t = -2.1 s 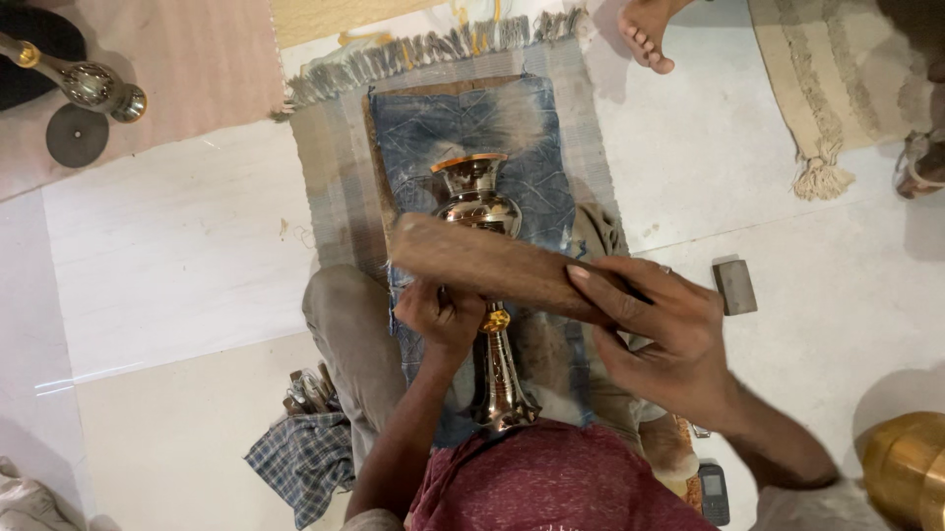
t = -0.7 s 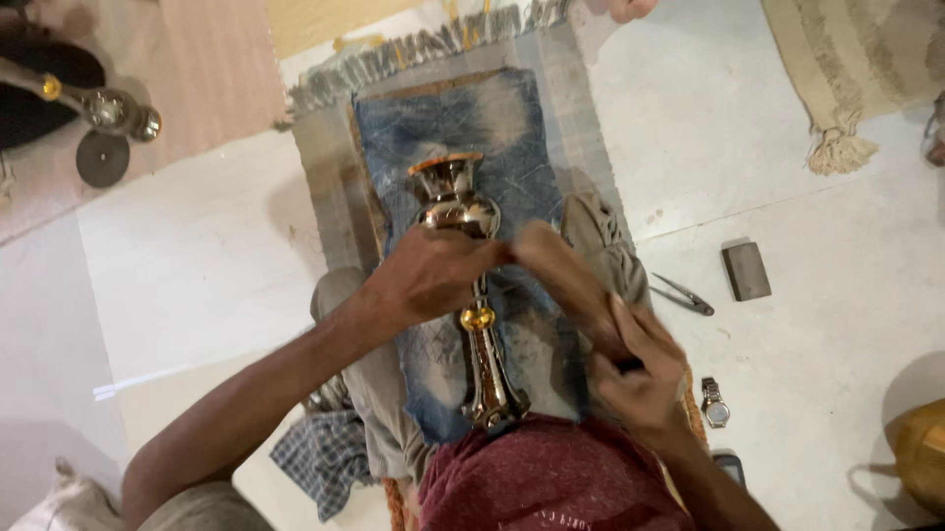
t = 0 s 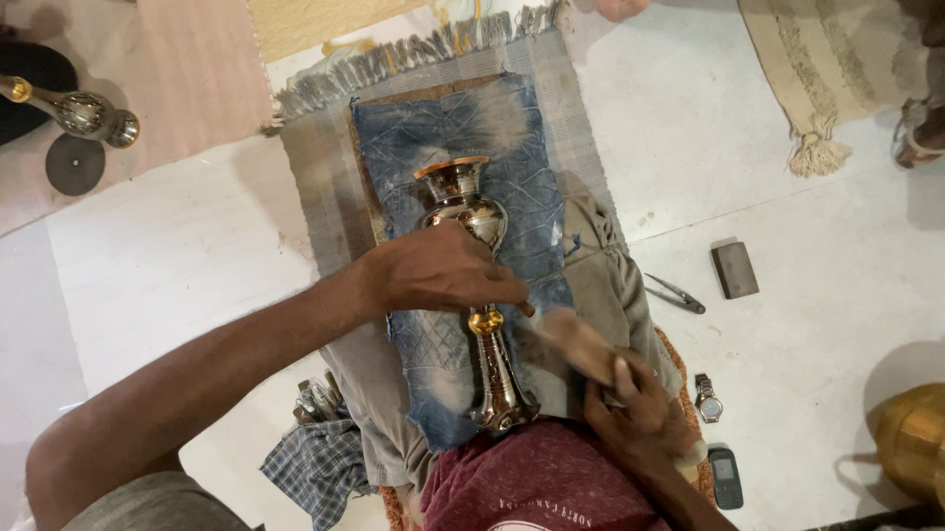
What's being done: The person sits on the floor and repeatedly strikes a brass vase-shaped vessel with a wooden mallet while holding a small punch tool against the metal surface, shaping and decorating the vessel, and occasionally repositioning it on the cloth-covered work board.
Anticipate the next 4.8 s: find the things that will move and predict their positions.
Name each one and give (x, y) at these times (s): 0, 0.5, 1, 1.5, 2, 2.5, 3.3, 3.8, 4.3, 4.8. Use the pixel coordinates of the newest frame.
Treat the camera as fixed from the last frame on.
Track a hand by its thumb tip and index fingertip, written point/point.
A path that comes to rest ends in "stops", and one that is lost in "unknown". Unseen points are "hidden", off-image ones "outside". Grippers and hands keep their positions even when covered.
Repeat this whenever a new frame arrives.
wooden mallet stick: (617, 376) (539, 477) (512, 473) (614, 353) (602, 341) (617, 348) (622, 227) (515, 247) (553, 248) (592, 246)
small metal punch: (509, 298) (369, 257) (436, 246) (492, 242) (522, 272) (515, 269) (449, 256) hidden hidden hidden
left hand: (506, 293)/(518, 287) (390, 260)/(375, 243) (447, 255)/(441, 231) (471, 248)/(507, 235) (500, 259)/(540, 261) (498, 258)/(526, 259) (445, 257)/(451, 244) (444, 266)/(442, 248) (450, 265)/(449, 263) (454, 274)/(464, 254)
right hand: (583, 374)/(600, 341) (537, 423)/(536, 405) (524, 414)/(523, 404) (594, 373)/(602, 348) (586, 360)/(616, 312) (604, 339)/(617, 316) (629, 251)/(540, 214) (570, 265)/(477, 234) (576, 260)/(475, 237) (620, 282)/(561, 235)

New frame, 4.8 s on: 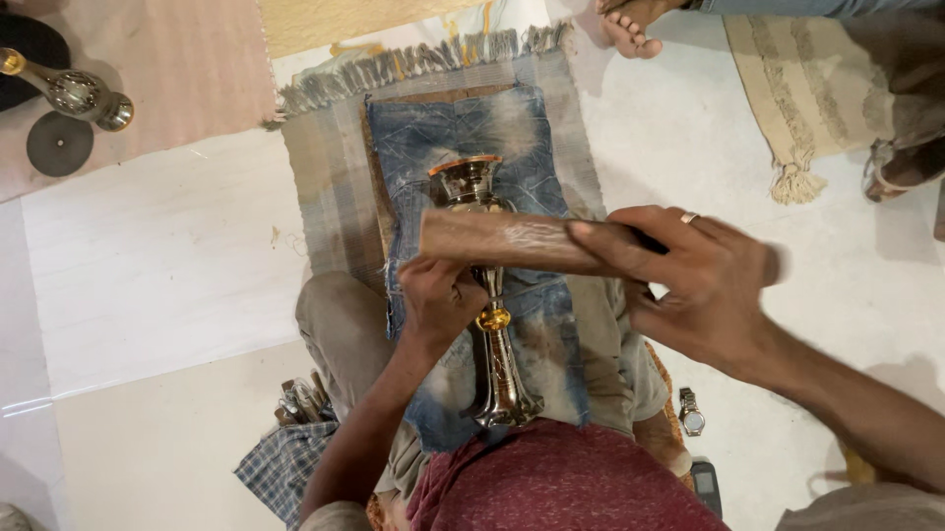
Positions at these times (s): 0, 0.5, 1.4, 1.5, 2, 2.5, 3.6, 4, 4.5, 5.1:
wooden mallet stick: (602, 249) (635, 295) (552, 256) (527, 251) (520, 259) (589, 250) (605, 363) (618, 354) (612, 337) (602, 339)
small metal punch: hidden (505, 250) (465, 259) (462, 263) (473, 257) (485, 252) (517, 256) (523, 264) (521, 271) (471, 253)
left hand: (460, 273)/(473, 253) (475, 264)/(507, 247) (455, 264)/(459, 250) (451, 269)/(454, 250) (461, 263)/(461, 256) (472, 272)/(493, 238) (507, 261)/(530, 257) (502, 255)/(530, 257) (491, 263)/(524, 266) (466, 251)/(484, 248)
right hand: (626, 286)/(576, 235) (631, 318)/(647, 259) (570, 305)/(564, 227) (580, 296)/(544, 221) (578, 272)/(491, 230) (629, 296)/(621, 220) (584, 383)/(613, 327) (603, 365)/(632, 323) (607, 361)/(626, 315) (577, 363)/(608, 309)

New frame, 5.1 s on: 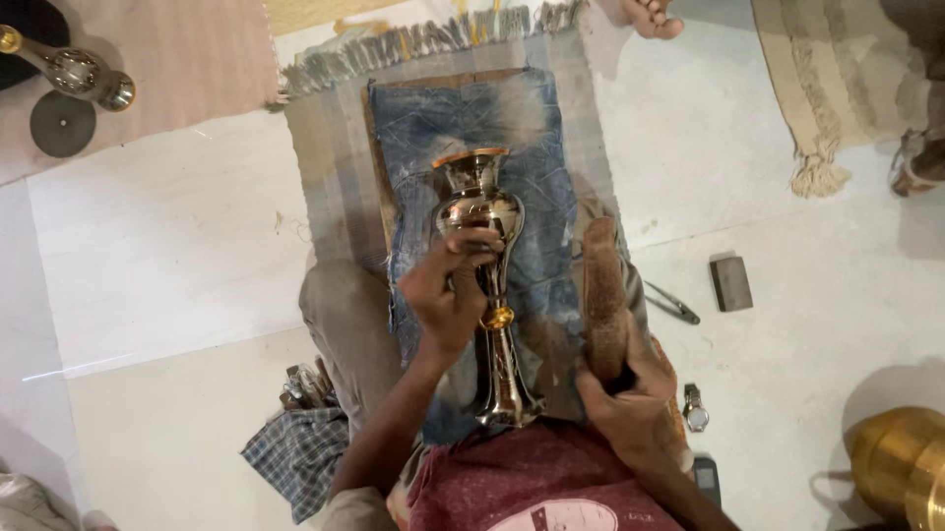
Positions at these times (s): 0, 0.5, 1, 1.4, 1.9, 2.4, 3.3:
wooden mallet stick: (608, 336) (594, 276) (608, 259) (631, 299) (602, 329) (608, 339) (650, 304)
small metal punch: (475, 246) (481, 247) (486, 247) (540, 249) (527, 261) (541, 250) (512, 246)
left hand: (471, 245)/(489, 242) (473, 268)/(480, 254) (495, 250)/(515, 239) (512, 244)/(545, 240) (495, 258)/(528, 254) (503, 237)/(549, 241) (497, 237)/(526, 227)
right hand: (582, 360)/(616, 306) (633, 316)/(628, 266) (631, 287)/(638, 237) (612, 331)/(639, 276) (589, 358)/(618, 304) (595, 361)/(619, 305) (641, 329)/(654, 282)

